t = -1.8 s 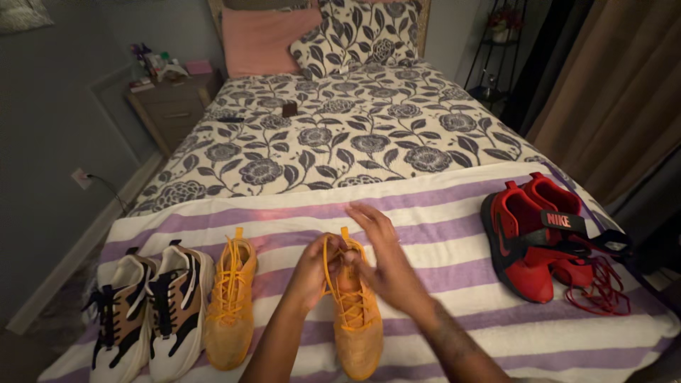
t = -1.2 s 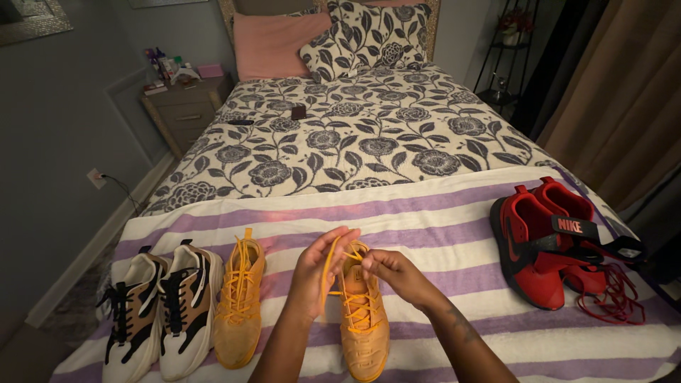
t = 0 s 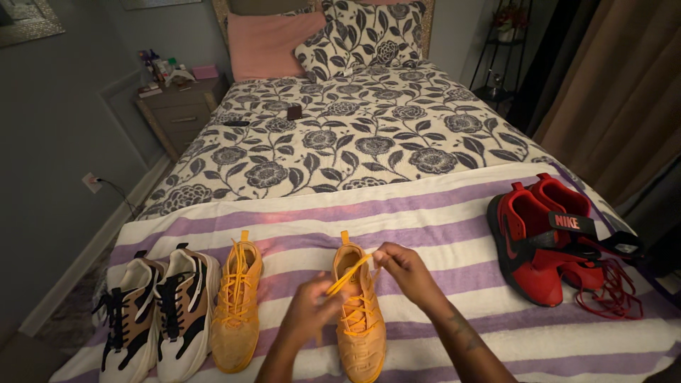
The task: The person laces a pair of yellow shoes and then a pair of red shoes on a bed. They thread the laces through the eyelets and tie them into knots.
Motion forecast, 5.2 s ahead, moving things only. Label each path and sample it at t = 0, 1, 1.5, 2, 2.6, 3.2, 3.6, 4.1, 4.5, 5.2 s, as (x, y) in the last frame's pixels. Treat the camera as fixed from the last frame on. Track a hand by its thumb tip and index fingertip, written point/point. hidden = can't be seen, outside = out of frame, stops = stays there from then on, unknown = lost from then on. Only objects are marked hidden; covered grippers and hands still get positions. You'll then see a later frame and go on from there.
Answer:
left hand: (348, 295)/(353, 290) (257, 295)/(273, 293) (308, 309)/(307, 295) (340, 301)/(341, 288) (327, 298)/(323, 288) (295, 259)/(296, 257) (286, 248)/(295, 242) (292, 243)/(292, 233) (274, 235)/(267, 220) (336, 255)/(342, 253)
right hand: (376, 255)/(377, 267) (432, 249)/(426, 263) (391, 268)/(389, 258) (365, 290)/(359, 283) (370, 294)/(366, 281) (357, 284)/(351, 282) (355, 288)/(345, 285) (357, 288)/(351, 283) (371, 285)/(360, 266) (385, 256)/(377, 256)

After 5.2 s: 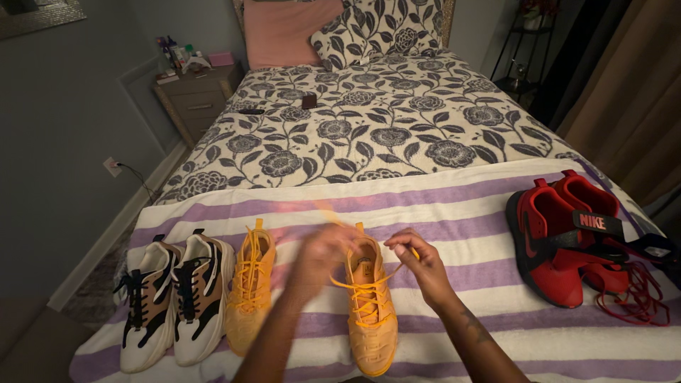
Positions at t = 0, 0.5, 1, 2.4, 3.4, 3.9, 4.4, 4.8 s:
yellow shoelace: (365, 289) (396, 269) (364, 290) (363, 299) (369, 286) (365, 291) stops
left hand: (350, 247)/(356, 245) (396, 299)/(402, 300) (349, 266)/(343, 271) (342, 278)/(345, 282) (232, 286)/(236, 286) (279, 286)/(273, 273) (351, 277)/(352, 275) (356, 281)/(352, 278)
right hand: (398, 250)/(390, 249) (399, 249)/(385, 245) (371, 279)/(364, 268) (354, 284)/(356, 278) (408, 232)/(390, 234) (392, 265)/(376, 259) (381, 276)/(374, 278) (373, 275)/(375, 278)

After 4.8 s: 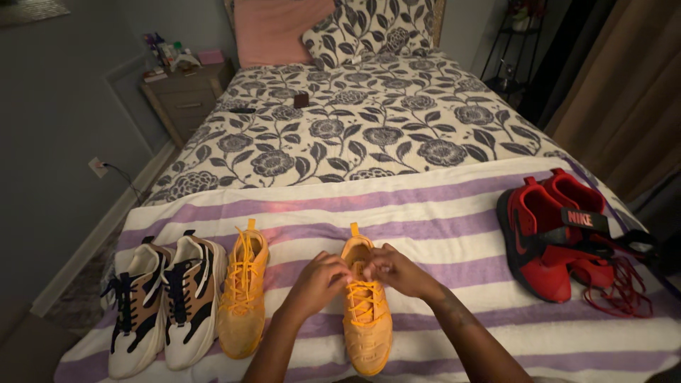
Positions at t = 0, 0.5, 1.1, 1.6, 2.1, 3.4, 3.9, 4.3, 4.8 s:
yellow shoelace: (362, 293) (367, 289) (369, 291) (367, 294) (368, 287) (364, 285) (364, 298) (375, 297) (360, 288)
left hand: (350, 280)/(346, 277) (371, 273)/(372, 265) (367, 263)/(367, 261) (370, 262)/(369, 261) (361, 264)/(361, 264) (344, 273)/(339, 275) (348, 281)/(346, 276) (374, 300)/(370, 288) (337, 282)/(342, 282)
right hand: (367, 274)/(369, 276) (383, 258)/(376, 253) (381, 263)/(370, 256) (382, 276)/(379, 271) (408, 267)/(407, 262) (400, 270)/(401, 266) (381, 275)/(383, 269) (396, 289)/(400, 297) (412, 275)/(414, 284)

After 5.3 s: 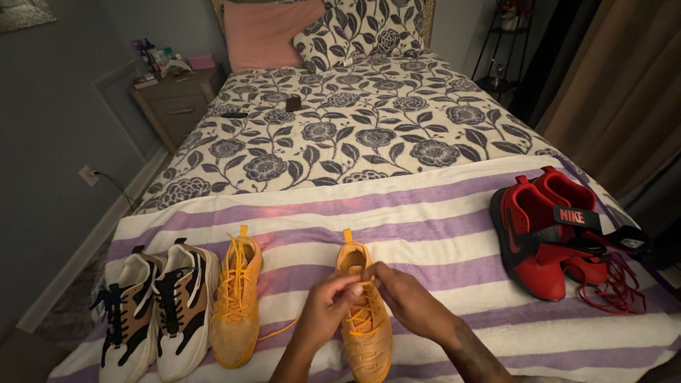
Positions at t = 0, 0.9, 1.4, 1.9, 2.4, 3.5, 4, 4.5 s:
yellow shoelace: (360, 300) (362, 301) (365, 303) (361, 299) (367, 300) (371, 289) (364, 292) (364, 292)
left hand: (359, 288)/(363, 282) (361, 279)/(358, 278) (367, 281)/(364, 281) (363, 279)/(363, 276) (367, 275)/(363, 267) (360, 292)/(358, 264) (359, 271)/(360, 261) (357, 269)/(361, 265)
right hand: (373, 285)/(369, 277) (372, 282)/(379, 282) (375, 288)/(374, 286) (374, 288)/(373, 285) (374, 287)/(376, 285) (510, 239)/(503, 240) (428, 271)/(443, 248) (354, 330)/(373, 280)

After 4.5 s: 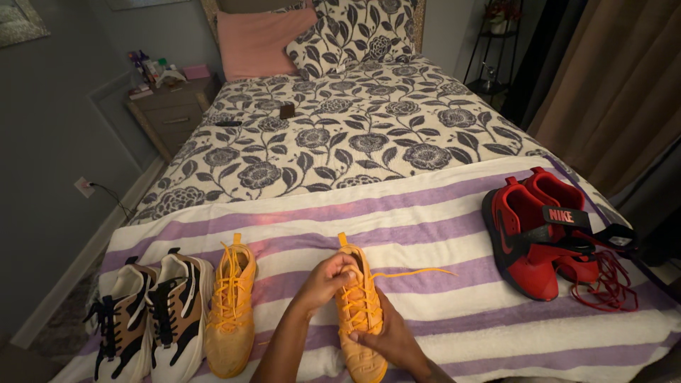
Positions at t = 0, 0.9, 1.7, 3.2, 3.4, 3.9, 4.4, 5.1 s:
left hand: (353, 274)/(356, 269) (362, 261)/(361, 265) (359, 268)/(364, 261) (329, 291)/(333, 300) (327, 286)/(333, 295) (364, 261)/(363, 248) (378, 281)/(375, 278) (362, 268)/(361, 267)
right hand: (351, 335)/(369, 284) (353, 356)/(380, 282) (375, 279)/(376, 289) (374, 268)/(374, 264) (381, 268)/(375, 261) (385, 243)/(377, 251) (398, 258)/(388, 239) (365, 270)/(365, 277)

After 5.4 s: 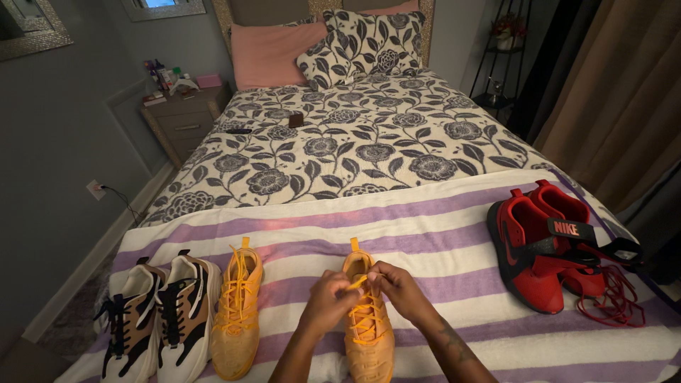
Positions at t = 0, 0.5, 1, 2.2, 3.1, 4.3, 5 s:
left hand: (360, 292)/(350, 292) (354, 293)/(347, 293) (310, 280)/(319, 293) (362, 277)/(364, 273) (364, 281)/(362, 281) (358, 286)/(361, 274) (359, 287)/(366, 289)
right hand: (371, 276)/(369, 285) (373, 275)/(371, 285) (378, 276)/(376, 282) (378, 262)/(378, 263) (369, 268)/(369, 265) (365, 280)/(363, 282) (366, 285)/(365, 288)

